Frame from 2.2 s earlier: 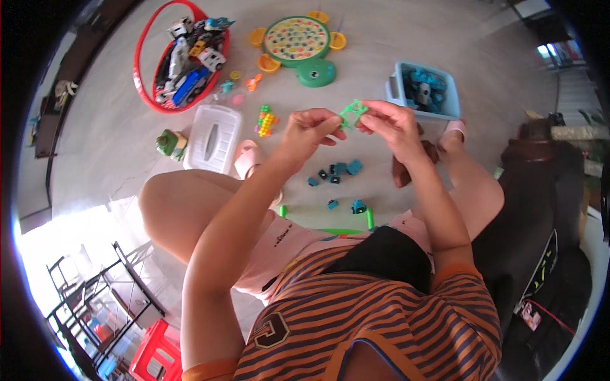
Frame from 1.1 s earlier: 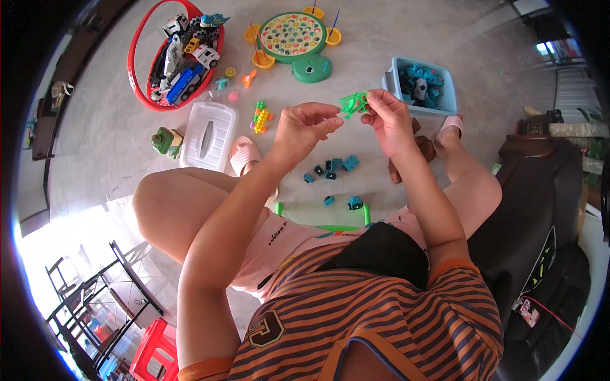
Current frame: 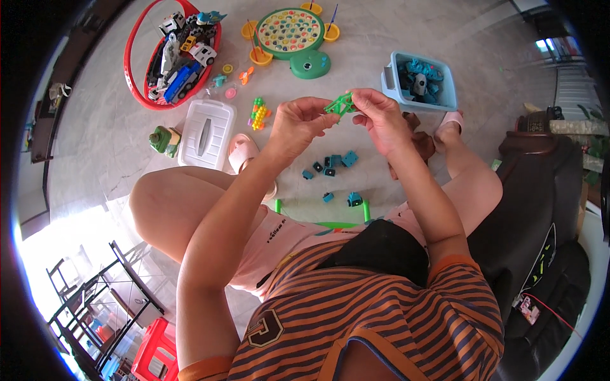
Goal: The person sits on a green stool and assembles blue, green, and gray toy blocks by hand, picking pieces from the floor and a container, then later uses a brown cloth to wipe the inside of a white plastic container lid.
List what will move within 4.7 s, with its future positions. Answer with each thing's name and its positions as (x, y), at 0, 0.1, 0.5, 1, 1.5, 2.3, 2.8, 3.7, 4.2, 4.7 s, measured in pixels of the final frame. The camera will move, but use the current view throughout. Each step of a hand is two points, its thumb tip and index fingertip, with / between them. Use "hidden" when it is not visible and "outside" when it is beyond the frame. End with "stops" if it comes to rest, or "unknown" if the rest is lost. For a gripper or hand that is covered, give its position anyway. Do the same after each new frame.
left hand: (336, 118)/(334, 108) (333, 117)/(332, 106) (330, 115)/(332, 105) (338, 118)/(333, 110) (326, 116)/(323, 106) (323, 113)/(323, 105) (322, 114)/(324, 106) (317, 102)/(323, 106) (323, 108)/(326, 108) (315, 104)/(321, 103)
right hand: (356, 94)/(348, 94) (357, 94)/(347, 94) (365, 88)/(345, 93) (343, 115)/(340, 110) (343, 114)/(338, 99) (344, 112)/(340, 98) (342, 112)/(340, 99) (348, 101)/(343, 98) (351, 98)/(344, 92) (346, 105)/(343, 97)

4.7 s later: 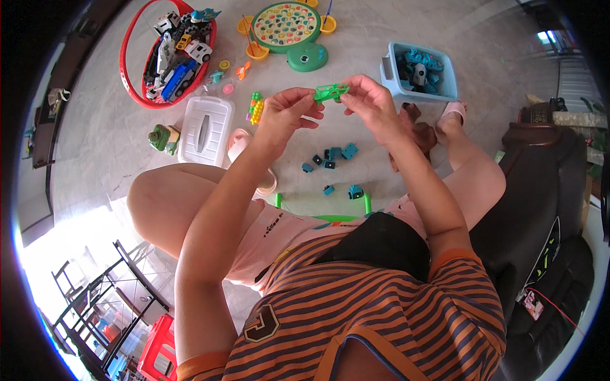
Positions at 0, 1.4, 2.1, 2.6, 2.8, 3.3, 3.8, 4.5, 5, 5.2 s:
green plastic toy piece: (330, 92) hidden (408, 75) stops
long blue toy truck body block: (350, 150) (350, 150) (350, 150) (350, 150) (350, 150) (350, 150) (352, 125) (348, 125) stops
small blue toy block with black end: (307, 168) (307, 168) (307, 168) (307, 151) (317, 124) (306, 110) (306, 110) (318, 104) (326, 93) (326, 93)
black and blue square toy block: (317, 159) (317, 159) (317, 159) (317, 159) (317, 159) (317, 159) (315, 135) (321, 119) (326, 106) (326, 106)
narrow blue toy block: (327, 153) (327, 153) (327, 150) (328, 147) (326, 141) (321, 125) (323, 112) (328, 105) (339, 98) (339, 98)
blue square toy block: (335, 152) (335, 152) (335, 152) (335, 152) (335, 152) (335, 152) (335, 137) (333, 111) (348, 105) (350, 97)
left hand: (310, 96)/(316, 95) (318, 186)/(317, 174) (317, 232)/(319, 215) (342, 215)/(340, 208) (347, 215)/(343, 207) (349, 218)/(347, 203) (352, 221)/(347, 209) (346, 222)/(343, 212) (323, 206)/(325, 191) (318, 195)/(319, 182)
right hand: (342, 96)/(339, 88) (388, 89)/(395, 76) (328, 173)/(313, 160) (319, 180)/(312, 174) (321, 158)/(319, 154) (354, 198)/(340, 197) (334, 145)/(324, 141) (324, 146)/(317, 141) (341, 145)/(351, 116) (343, 138)/(349, 114)

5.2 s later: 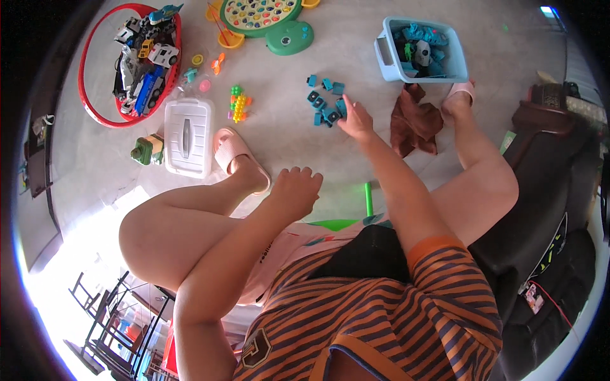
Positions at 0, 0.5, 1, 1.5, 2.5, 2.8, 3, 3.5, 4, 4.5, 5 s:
blue toy truck cab with wheels: (330, 116) (330, 116) (330, 116) (349, 116) (412, 89) (429, 66) (398, 76) (358, 100) (359, 118) (343, 107) (333, 92)
long blue toy truck body block: (341, 108) (335, 96) (309, 102) (297, 112) (351, 73) (353, 76) (345, 68) (340, 53) (387, 73) (414, 66) (395, 79)
left hand: (312, 200)/(311, 185) (298, 179)/(293, 164) (312, 110)/(304, 93) (297, 118)/(288, 110) (355, 85)/(355, 58) (353, 81)/(352, 63) (342, 66)/(350, 58) (329, 49)/(344, 45) (374, 87)/(371, 48) (340, 50)/(360, 52) (302, 39)/(347, 48)
right hand: (338, 123)/(343, 96) (339, 98)/(341, 99) (323, 84)/(315, 98) (342, 122)/(343, 109) (424, 97)/(400, 42) (449, 64)/(409, 48) (385, 93)/(405, 52) (355, 116)/(403, 41) (387, 85)/(387, 57) (434, 74)/(411, 50) (406, 81)/(394, 58)

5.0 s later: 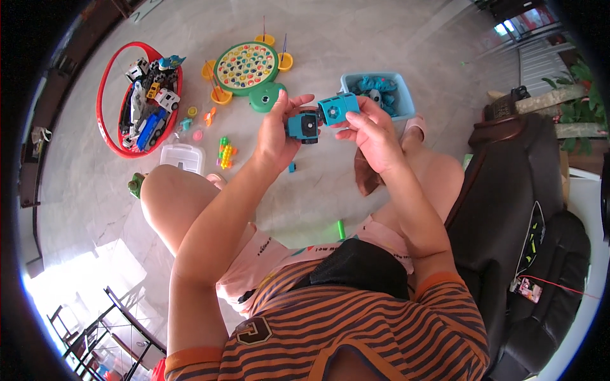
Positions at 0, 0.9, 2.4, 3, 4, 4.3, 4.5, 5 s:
blue toy truck cab with wheels: (302, 127) (309, 136) (303, 118) (475, 118) hidden hidden (593, 264) (570, 249)
long blue toy truck body block: (338, 109) (336, 120) (330, 122) (473, 143) (584, 247) (583, 223) (577, 226) (554, 218)
left hand: (281, 92)/(311, 98) (306, 101)/(317, 106) (246, 78)/(296, 80) (260, 98)/(273, 102) (568, 258)/(602, 216) (568, 231)/(596, 202) (562, 234)/(587, 209) (532, 222)/(562, 198)
right hand: (349, 113)/(342, 100) (332, 130)/(340, 104) (322, 116)/(315, 106) (482, 149)/(465, 126) (567, 258)/(593, 234) (566, 239)/(589, 220) (560, 237)/(586, 224) (539, 234)/(570, 222)

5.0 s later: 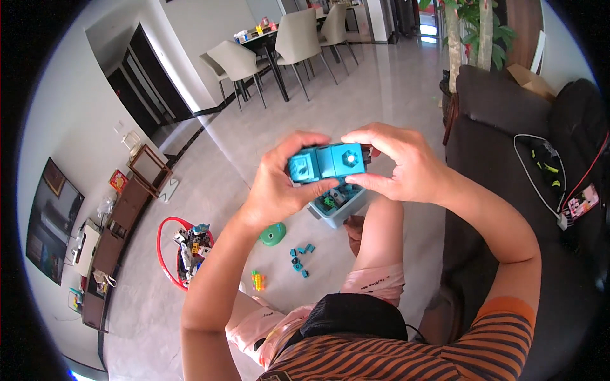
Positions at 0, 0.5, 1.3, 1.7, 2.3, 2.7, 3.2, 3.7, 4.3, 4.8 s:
blue toy truck cab with wheels: (304, 167) (305, 187) (218, 223) (228, 249) (246, 243) (265, 186) (404, 82) (381, 79) (436, 50) (421, 78)
long blue toy truck body block: (342, 160) (339, 173) (222, 202) (223, 235) (252, 229) (284, 172) (422, 105) (415, 82) (463, 76) (454, 92)
left hand: (335, 183)/(327, 146) (319, 186)/(322, 154) (221, 208)/(227, 209) (221, 238)/(230, 242) (252, 234)/(252, 235) (284, 197)/(260, 163) (393, 110)/(370, 53) (405, 108)/(403, 66) (449, 93)/(443, 10) (436, 111)/(441, 76)
right hand: (355, 179)/(347, 142) (348, 191)/(336, 152) (332, 231)/(323, 212) (306, 277)/(297, 265) (295, 244)/(294, 241) (283, 161)/(282, 167) (435, 93)/(418, 99) (446, 80)/(420, 73) (486, 75)/(465, 71) (470, 88)/(453, 81)

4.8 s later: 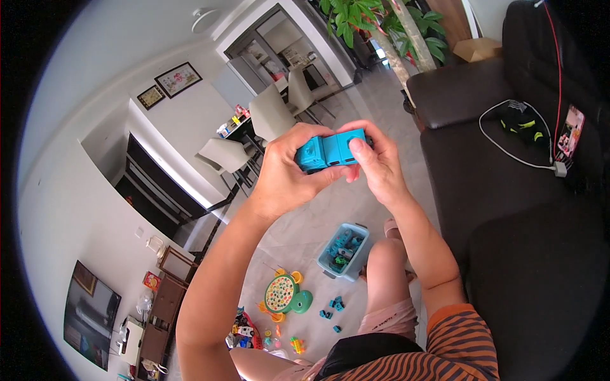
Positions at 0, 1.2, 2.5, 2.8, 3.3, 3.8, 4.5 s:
blue toy truck cab with wheels: (311, 155) (295, 198) (275, 207) (276, 210) (289, 231) (285, 234) (270, 227)
long blue toy truck body block: (345, 148) (334, 190) (333, 219) (328, 219) hidden hidden (330, 217)
short blue and black toy block: hidden (310, 186) (311, 198) (304, 201) (301, 217) (294, 224) (288, 218)
left hand: (338, 171)/(331, 140) (316, 203)/(309, 175) (304, 221)/(285, 183) (307, 223)/(283, 188) (306, 234)/(299, 204) (307, 238)/(292, 213) (294, 233)/(279, 211)
right hand: (350, 139)/(342, 137) (310, 191)/(318, 193) (313, 193)/(318, 211) (303, 205)/(314, 212) (306, 229)/(318, 219) (295, 230)/(310, 227) (332, 184)/(315, 195)

